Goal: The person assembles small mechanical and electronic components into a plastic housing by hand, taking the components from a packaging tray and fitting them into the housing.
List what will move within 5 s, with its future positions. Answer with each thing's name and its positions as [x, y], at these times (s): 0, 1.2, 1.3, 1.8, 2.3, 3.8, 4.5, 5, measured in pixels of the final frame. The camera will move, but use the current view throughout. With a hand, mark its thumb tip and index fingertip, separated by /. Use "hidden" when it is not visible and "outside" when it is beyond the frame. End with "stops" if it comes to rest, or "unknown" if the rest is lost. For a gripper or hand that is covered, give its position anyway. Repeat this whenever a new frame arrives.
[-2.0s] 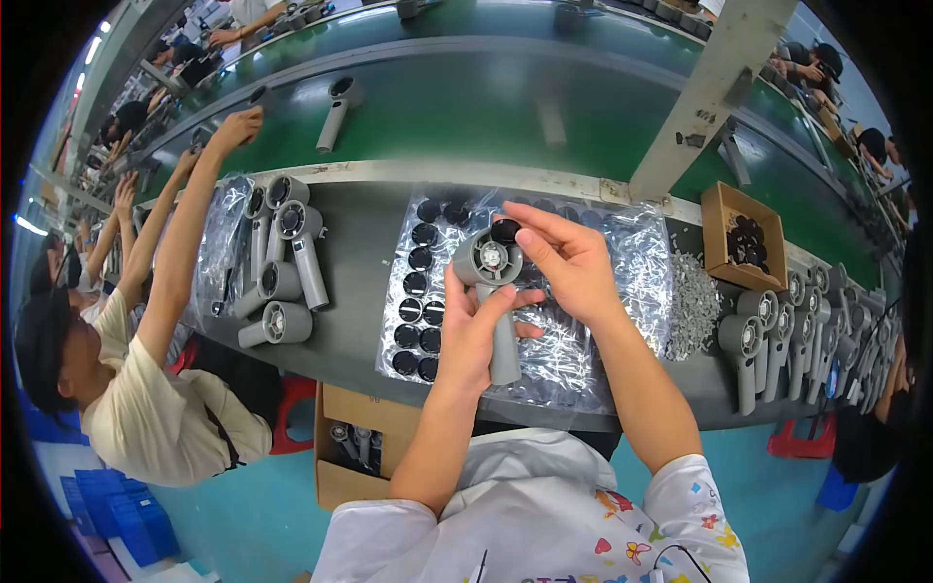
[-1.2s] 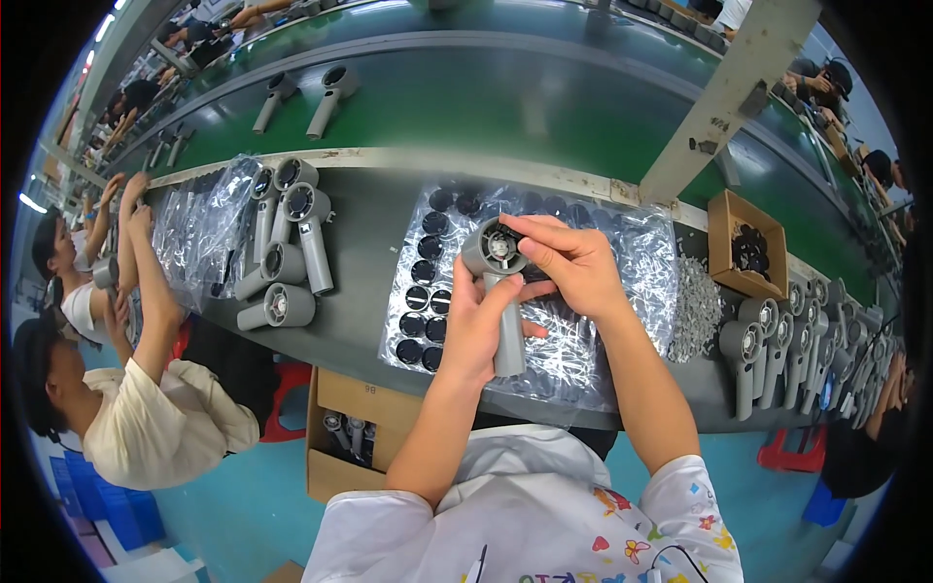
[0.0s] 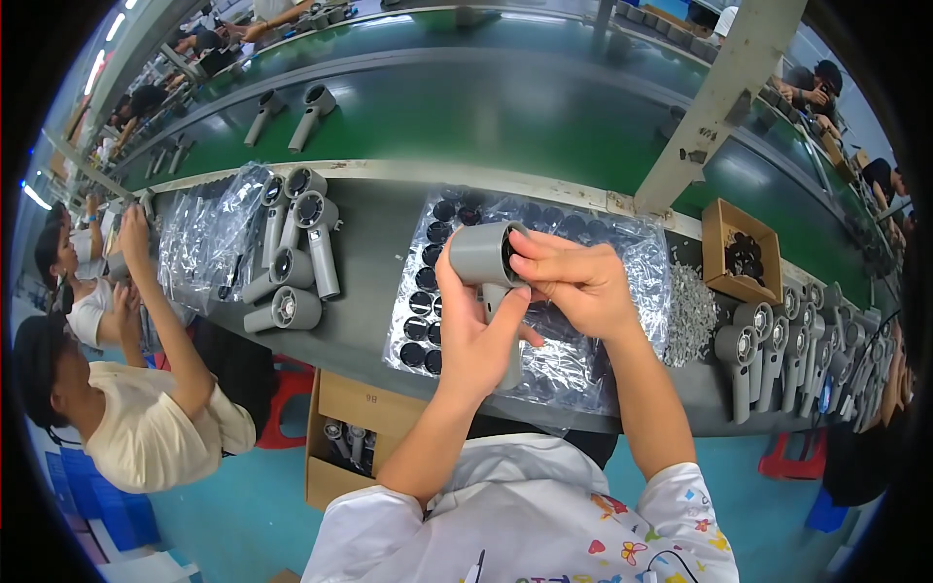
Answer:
gray handheld fan housing: [493, 284] [507, 336] [503, 340] [503, 352] [508, 359] [486, 319] [545, 326] [533, 330]
round black cap: [515, 254] [520, 303] [514, 305] [528, 324] [526, 329] [492, 277] [563, 283] [567, 306]
left hand: [523, 286]/[472, 228] [463, 282]/[492, 270] [455, 282]/[490, 270] [477, 295]/[499, 281] [474, 296]/[505, 285] [430, 266]/[477, 251] [518, 243]/[573, 271] [537, 265]/[550, 275]
right hand: [533, 278]/[515, 258] [663, 263]/[659, 303] [727, 298]/[700, 338] [637, 318]/[630, 359] [697, 328]/[667, 371] [662, 283]/[669, 326] [588, 308]/[585, 278] [565, 325]/[577, 293]

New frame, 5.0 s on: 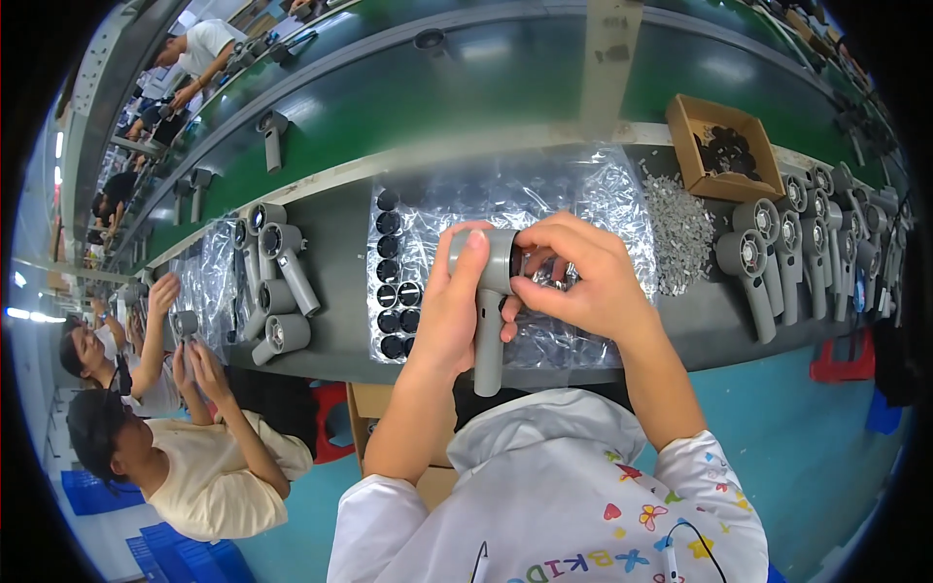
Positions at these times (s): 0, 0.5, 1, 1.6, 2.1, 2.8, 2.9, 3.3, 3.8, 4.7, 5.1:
gray handheld fan housing: [488, 294] [477, 297] [454, 331] [421, 266] [455, 257] [485, 268] [482, 269] [470, 278] [431, 283] [437, 290] [527, 225]
round black cap: [518, 259] [507, 259] [501, 303] [483, 294] [501, 289] [506, 275] [503, 278] [494, 279] [496, 306] [489, 271] [575, 202]
left hand: [468, 228]/[495, 231] [463, 216]/[510, 242] [449, 235]/[514, 264] [416, 247]/[459, 243] [443, 229]/[476, 248] [458, 210]/[489, 239] [458, 214]/[491, 237] [447, 225]/[476, 241] [452, 269]/[464, 269] [444, 295]/[455, 257] [401, 238]/[398, 189]
right hand: [522, 280]/[522, 243] [521, 284]/[524, 246] [518, 328]/[491, 306] [479, 342]/[464, 268] [502, 323]/[494, 269] [489, 320]/[496, 261] [487, 320]/[493, 262] [492, 311]/[495, 267] [774, 389]/[744, 391] [591, 298]/[580, 282] [536, 234]/[549, 169]

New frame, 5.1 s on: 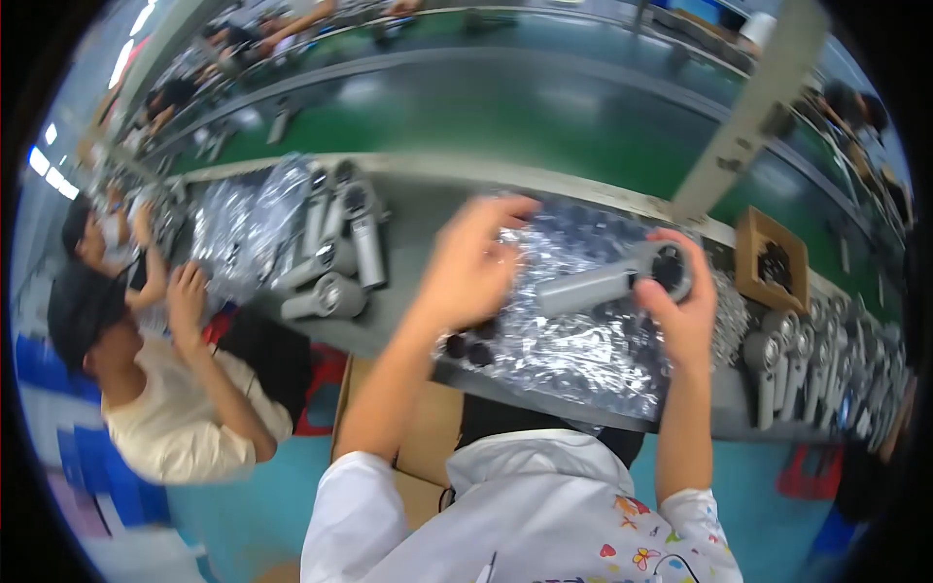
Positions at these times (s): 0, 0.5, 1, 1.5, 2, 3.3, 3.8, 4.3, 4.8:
gray handheld fan housing: [624, 277] [612, 304] [607, 316] [697, 322] hidden [659, 390] [647, 387] [658, 400] [644, 388]
gray handheld fan housing: [508, 133] [508, 133] [421, 84] [435, 93] [473, 210] [394, 273] stops
round black cap: [668, 271] [637, 282] [624, 286] [726, 283] hidden [676, 355] [663, 352] [672, 369] [650, 358]
left hand: [507, 249]/[523, 205] [408, 123]/[394, 98] [378, 113]/[374, 110] [399, 106]/[401, 114] [373, 280]/[379, 289] [388, 318]/[371, 277] [426, 272]/[429, 249] [440, 243]/[435, 242] [706, 260]/[703, 253]
right hand: [633, 287]/[651, 237] [612, 313]/[634, 242] [605, 321]/[622, 248] [733, 309]/[703, 242] unknown

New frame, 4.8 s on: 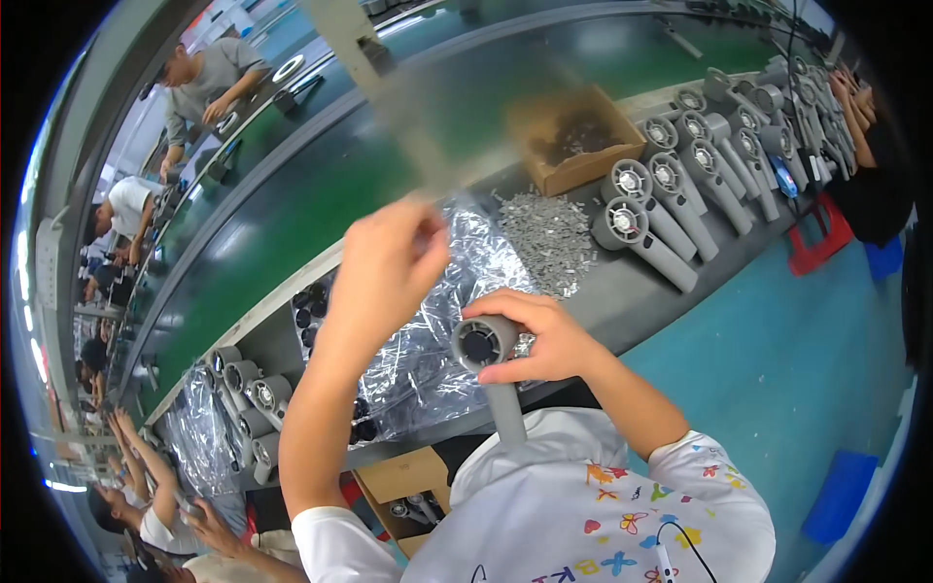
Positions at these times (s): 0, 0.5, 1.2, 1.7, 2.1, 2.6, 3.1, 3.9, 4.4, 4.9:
gray handheld fan housing: [494, 372] [493, 370] [398, 382] [395, 384] [408, 370] stops
round black cap: [478, 344] [476, 342] [380, 353] [380, 355] [398, 342] [402, 333] [403, 335] [405, 338] [411, 341] [409, 346]
left hand: [441, 230]/[435, 226] [468, 199]/[463, 180] [412, 382]/[399, 354] [411, 384]/[398, 354] [425, 376]/[408, 351] [425, 368]/[397, 346] unknown
right hand: [487, 378]/[470, 313] [484, 378]/[468, 314] [485, 156]/[485, 154] [515, 158]/[515, 159] [473, 168]/[479, 163] [404, 344]/[401, 336] [412, 352]/[404, 344] [415, 363]/[406, 357] [427, 370]/[408, 366] [418, 363]/[411, 334]

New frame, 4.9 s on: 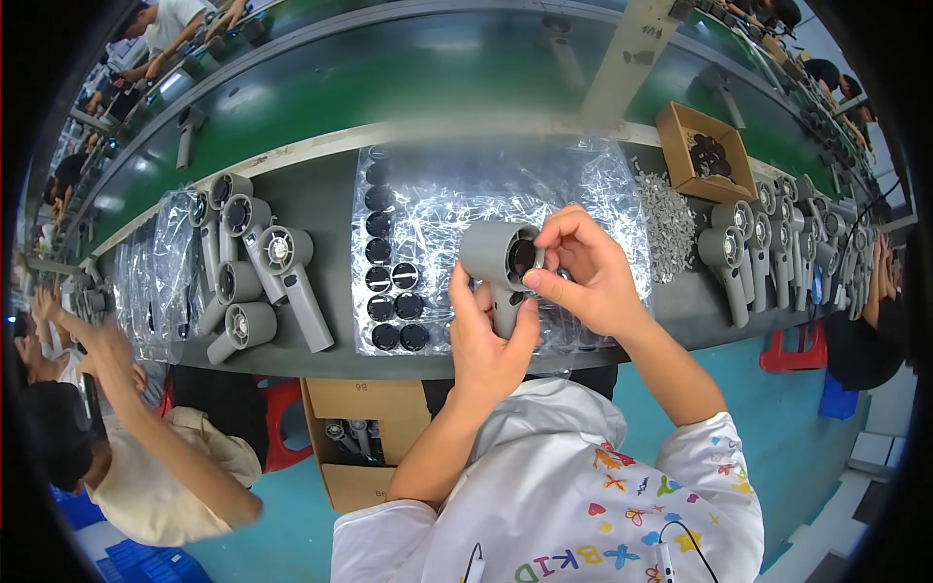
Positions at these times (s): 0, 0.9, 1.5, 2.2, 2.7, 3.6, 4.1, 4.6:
gray handheld fan housing: [503, 283] [454, 285] [471, 289] [498, 270] [539, 280] [527, 277] [522, 274] [518, 273]
round black cap: [523, 257] [443, 248] [468, 248] [459, 230] [498, 269] [516, 282] stops
round black cap: hidden hidden [530, 170] [554, 310] [611, 271] [547, 259] [545, 255] [540, 250]
left hand: [528, 301]/[469, 252] [458, 279]/[447, 261] [475, 285]/[455, 259] [493, 262]/[472, 240] [529, 310]/[493, 232] [546, 306]/[492, 258] [544, 297]/[487, 253] [542, 296]/[487, 250]
right hand: [530, 279]/[543, 245] [411, 180]/[418, 170] [551, 138]/[516, 152] [571, 290]/[533, 301] [620, 247]/[586, 273] [554, 268]/[560, 260] [548, 253]/[562, 255] [536, 252]/[557, 254]

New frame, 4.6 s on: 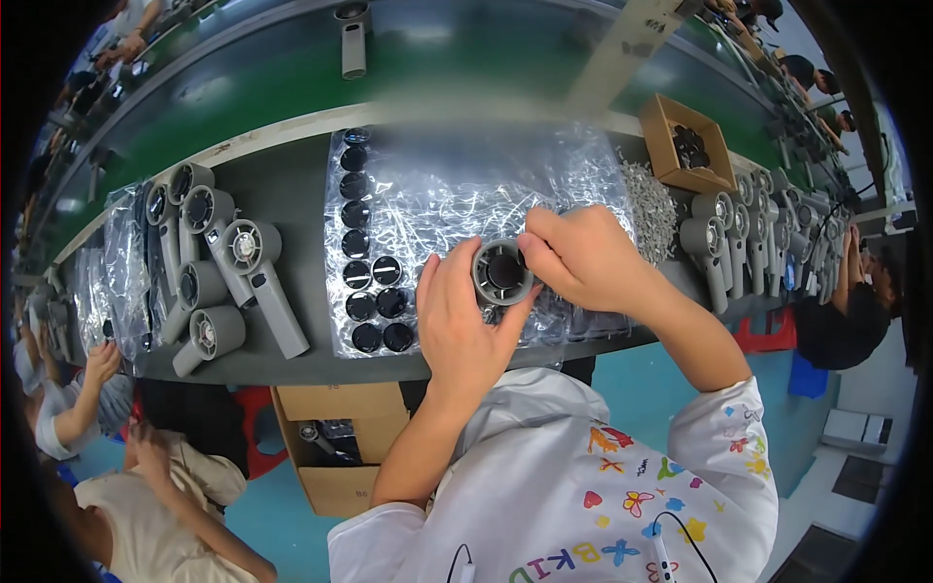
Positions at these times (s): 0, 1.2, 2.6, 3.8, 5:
gray handheld fan housing: [512, 265] [510, 258] [379, 58] [273, 58] [273, 58]
gray handheld fan housing: [706, 79] [706, 79] [706, 79] [517, 7] [459, 314]
round black cap: [531, 240] hidden [544, 166] [536, 190] [536, 190]
left hand: [532, 288]/[475, 241] [525, 300]/[470, 245] [368, 49]/[353, 73] [431, 53]/[407, 29] [444, 341]/[451, 287]
right hand: [527, 243]/[548, 244] [534, 222]/[552, 231] [538, 179]/[543, 164] [550, 197]/[561, 152] [664, 192]/[652, 185]

